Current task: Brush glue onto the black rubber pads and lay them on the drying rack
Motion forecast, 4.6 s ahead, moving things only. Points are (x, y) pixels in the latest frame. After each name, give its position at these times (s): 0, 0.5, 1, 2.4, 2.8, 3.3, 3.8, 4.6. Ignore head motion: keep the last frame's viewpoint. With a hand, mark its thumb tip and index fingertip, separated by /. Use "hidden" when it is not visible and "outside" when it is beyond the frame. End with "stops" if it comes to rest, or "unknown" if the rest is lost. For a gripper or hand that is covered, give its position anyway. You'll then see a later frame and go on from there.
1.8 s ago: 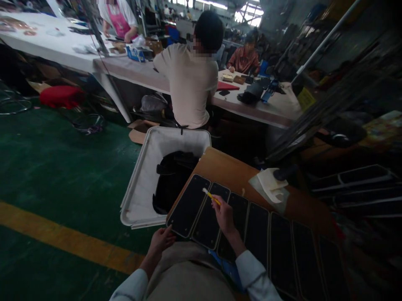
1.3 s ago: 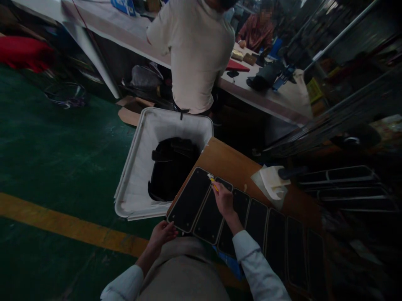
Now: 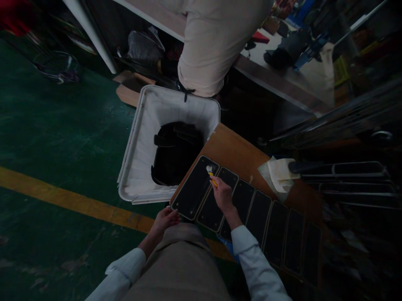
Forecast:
yellow-handled glue brush: (212, 176) (204, 189) (187, 214) (233, 198) (242, 191) (231, 234) (229, 202) (223, 202)
left hand: (180, 209)/(176, 212) (178, 209)/(176, 212) (177, 209)/(174, 212) (184, 218)/(182, 221) (203, 221)/(200, 225) stops
right hand: (211, 183)/(208, 178) (205, 196)/(201, 191) (190, 218)/(186, 213) (235, 206)/(231, 200) (242, 198)/(239, 193) (235, 239)/(229, 233) (230, 210)/(226, 204) (223, 211)/(219, 205)

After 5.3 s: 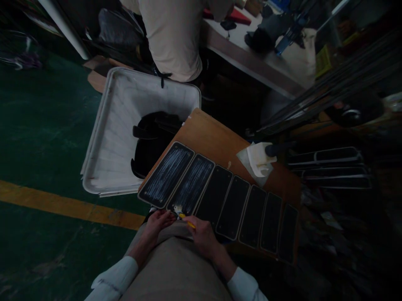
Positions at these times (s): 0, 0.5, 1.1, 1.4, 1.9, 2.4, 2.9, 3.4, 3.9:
yellow-handled glue brush: (185, 217) (237, 181) (223, 228) (237, 195) (225, 236) (227, 191) (220, 215) (227, 181) (218, 223)
left hand: (171, 211)/(170, 212) (184, 220)/(181, 223) (199, 223)/(198, 225) stops
right hand: (188, 223)/(184, 218) (238, 189)/(235, 183) (226, 234)/(221, 228) (238, 204)/(233, 199) (228, 242)/(222, 236) (226, 200)/(223, 195) (227, 214)/(221, 214) (226, 187)/(223, 183) (222, 228)/(216, 224)

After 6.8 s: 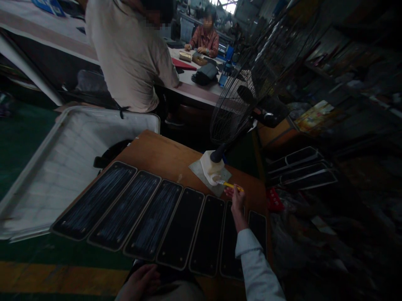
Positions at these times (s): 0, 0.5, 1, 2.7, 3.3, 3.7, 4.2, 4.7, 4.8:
yellow-handled glue brush: (227, 184) (226, 184) (226, 184) (208, 208) (202, 203) (192, 238) (195, 221) (183, 244) (176, 267)
right hand: (235, 184)/(234, 185) (234, 185)/(232, 187) (236, 185)/(234, 188) (213, 214)/(211, 209) (201, 210)/(201, 205) (194, 247)/(191, 241) (197, 229)/(195, 224) (183, 255)/(181, 249) (178, 278)/(175, 271)

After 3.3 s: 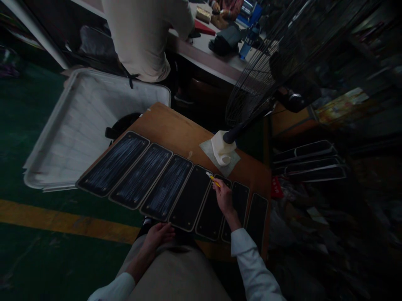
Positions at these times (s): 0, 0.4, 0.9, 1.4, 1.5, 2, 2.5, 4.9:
yellow-handled glue brush: (214, 179) (203, 208) (207, 194) (194, 211) (188, 228) (203, 177) (184, 225) (237, 189)
left hand: (173, 222)/(171, 225) (172, 222)/(171, 226) (172, 222)/(170, 226) (172, 222)/(170, 226) (172, 222)/(170, 226) (173, 223)/(170, 226) (172, 224)/(169, 226) (201, 238)/(199, 240)
right hand: (213, 185)/(213, 181) (204, 215)/(201, 210) (209, 201)/(206, 196) (194, 220)/(192, 215) (189, 236)/(186, 231) (202, 182)/(201, 178) (185, 230)/(182, 225) (238, 194)/(235, 191)

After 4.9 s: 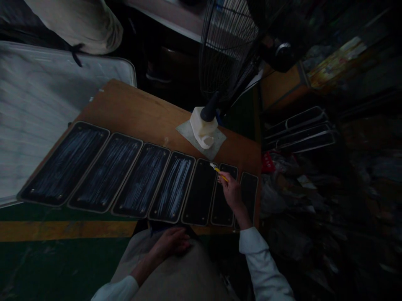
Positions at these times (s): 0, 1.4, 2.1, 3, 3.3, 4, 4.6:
yellow-handled glue brush: (219, 172) (209, 197) (211, 171) (198, 227) (210, 222) (253, 182) (244, 225)
left hand: (186, 228)/(185, 230) (189, 223)/(189, 227) (190, 224)/(190, 226) (189, 225)/(190, 227) (189, 228)/(189, 228) (220, 228)/(219, 231) (220, 225)/(221, 229)
right hand: (220, 178)/(218, 174) (209, 206)/(206, 201) (211, 175)/(208, 171) (200, 237)/(195, 232) (213, 234)/(208, 229) (256, 188)/(252, 184) (249, 234)/(243, 230)

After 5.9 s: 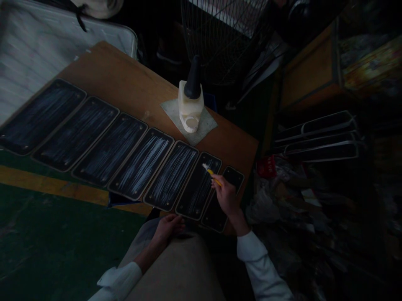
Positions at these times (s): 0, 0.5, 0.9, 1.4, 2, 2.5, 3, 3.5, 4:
yellow-handled glue brush: (212, 174) (192, 213) (196, 203) (244, 192) (239, 206) (243, 195) (237, 233) (238, 197) (240, 206)
left hand: (184, 214)/(181, 219) (183, 214)/(181, 219) (183, 215)/(180, 220) (196, 224)/(194, 225) (209, 228)/(207, 229) stops
right hand: (214, 181)/(210, 177) (192, 223)/(189, 219) (197, 211)/(194, 207) (248, 201)/(243, 196) (241, 215)/(237, 209) (245, 205)/(241, 200) (240, 241)/(235, 235) (239, 208)/(235, 202) (243, 217)/(238, 211)

